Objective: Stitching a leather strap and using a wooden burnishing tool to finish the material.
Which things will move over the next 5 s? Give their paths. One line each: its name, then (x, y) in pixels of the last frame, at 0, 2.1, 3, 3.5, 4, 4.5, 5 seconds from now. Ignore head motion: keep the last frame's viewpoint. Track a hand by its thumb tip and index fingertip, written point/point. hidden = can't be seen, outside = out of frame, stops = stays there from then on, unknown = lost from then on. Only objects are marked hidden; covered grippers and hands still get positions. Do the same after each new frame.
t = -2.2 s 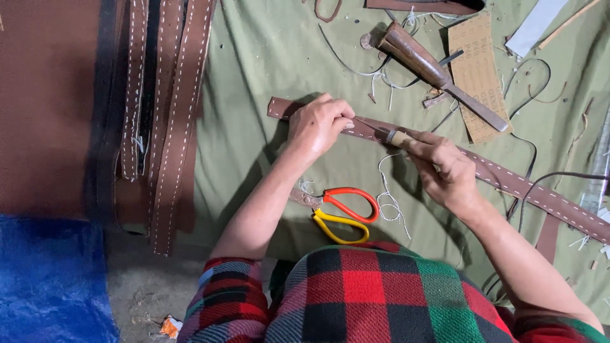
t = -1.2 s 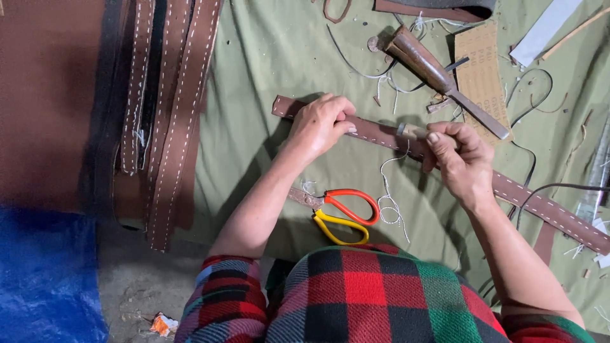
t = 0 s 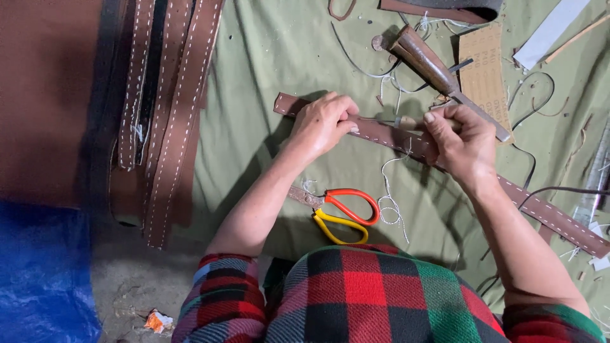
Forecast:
awl with light wooden handle: (410, 123) (370, 107) (395, 122) (404, 139) (445, 136) (403, 135) (399, 134)
chisel with thick brown handle: (444, 83) (414, 106) (434, 87) stops
brown stitched leather strap: (429, 151) (435, 161) (432, 154) (436, 156) (440, 162) (424, 160) (419, 160)
left hand: (352, 129)/(353, 116) (379, 120)/(364, 116) (352, 123)/(353, 118) (350, 123)/(353, 119) (348, 125)/(349, 113) stops
right hand: (425, 116)/(426, 118) (417, 133)/(427, 79) (396, 135)/(400, 107) (407, 150)/(417, 139) (452, 150)/(463, 142) (412, 144)/(421, 131) (407, 143)/(416, 130)

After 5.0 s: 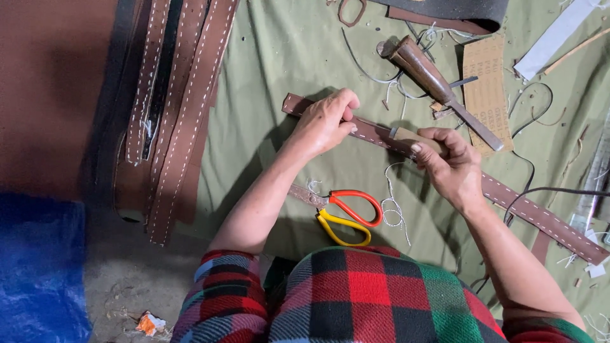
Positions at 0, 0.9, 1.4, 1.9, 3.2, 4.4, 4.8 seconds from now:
awl with light wooden handle: (405, 136) (374, 117) (381, 99) (373, 101) (374, 111) (435, 130) (413, 128)
chisel with thick brown handle: (441, 91) (441, 91) (432, 77) (591, 26) (439, 79) stops
left hand: (351, 128)/(355, 108) (383, 129)/(387, 105) (379, 115)/(376, 93) (375, 116)/(372, 95) (357, 121)/(361, 107) (344, 121)/(346, 118) (342, 126)/(342, 112)
right hand: (413, 144)/(422, 132) (374, 133)/(391, 120) (423, 98)/(441, 69) (516, 92)/(505, 47) (376, 119)/(371, 93) (444, 145)/(455, 127) (433, 140)/(439, 125)

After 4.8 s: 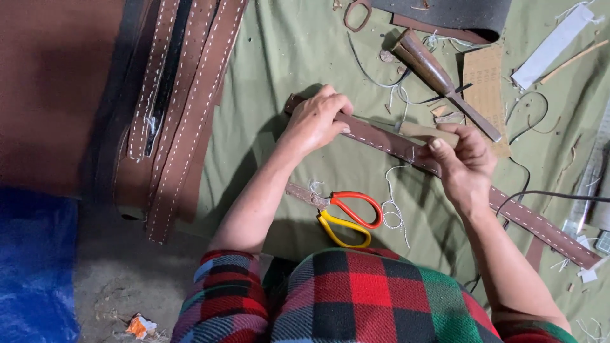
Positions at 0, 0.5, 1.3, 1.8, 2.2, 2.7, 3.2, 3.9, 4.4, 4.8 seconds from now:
awl with light wooden handle: (416, 131) (406, 131) (384, 113) (380, 101) (374, 98) (372, 98) (372, 96) (393, 119) (400, 125) (403, 131)
chisel with thick brown handle: (442, 84) (442, 84) (442, 84) (436, 74) (513, 14) outside (432, 73) (444, 82) stops
brown stitched leather strap: (431, 161) (427, 158) (446, 168) (446, 168) (446, 168) (446, 168) (446, 168) (417, 152) (418, 156) (424, 156)
left hand: (345, 127)/(346, 113) (343, 127)/(347, 114) (364, 129)/(365, 100) (379, 118)/(375, 94) (374, 116)/(363, 103) (375, 115)/(374, 90) (376, 115)/(368, 96) (348, 122)/(352, 116) stops
right hand: (434, 142)/(440, 128) (426, 139)/(431, 125) (398, 126)/(391, 110) (436, 91)/(442, 66) (504, 69)/(524, 39) (583, 62)/(559, 59) (427, 86)/(439, 53) (398, 127)/(403, 104) (430, 119)/(431, 129) (419, 145)/(429, 126)

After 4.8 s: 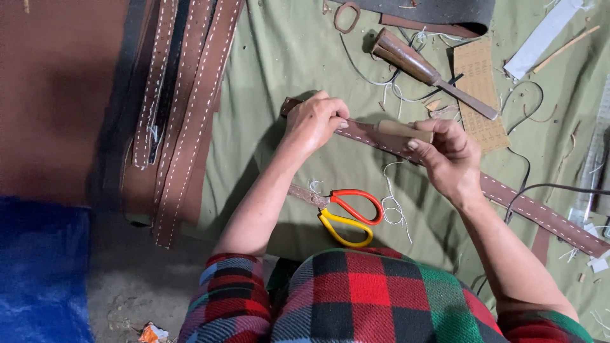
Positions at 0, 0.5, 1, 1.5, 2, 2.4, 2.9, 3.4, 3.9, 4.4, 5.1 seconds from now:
awl with light wooden handle: (395, 130) (414, 119) (398, 121) (395, 118) (379, 129) (369, 135) (461, 174) (429, 210) (424, 219) (457, 115) (444, 135)
brown stitched leather strap: (419, 153) (437, 160) (429, 157) (427, 157) (460, 177) (475, 158) stops
left hand: (340, 121)/(346, 120) (339, 129)/(336, 111) (337, 128)/(339, 109) (336, 128)/(338, 110) (332, 133)/(330, 116) (390, 249)/(407, 241) unknown
right hand: (411, 142)/(419, 122) (442, 128)/(446, 115) (421, 122)/(424, 108) (415, 119)/(420, 105) (395, 126)/(401, 111) (389, 146)/(389, 133) (480, 189)/(481, 175) (454, 222)/(453, 211) (449, 227)/(451, 216) (476, 121)/(477, 119) (440, 134)/(448, 120)

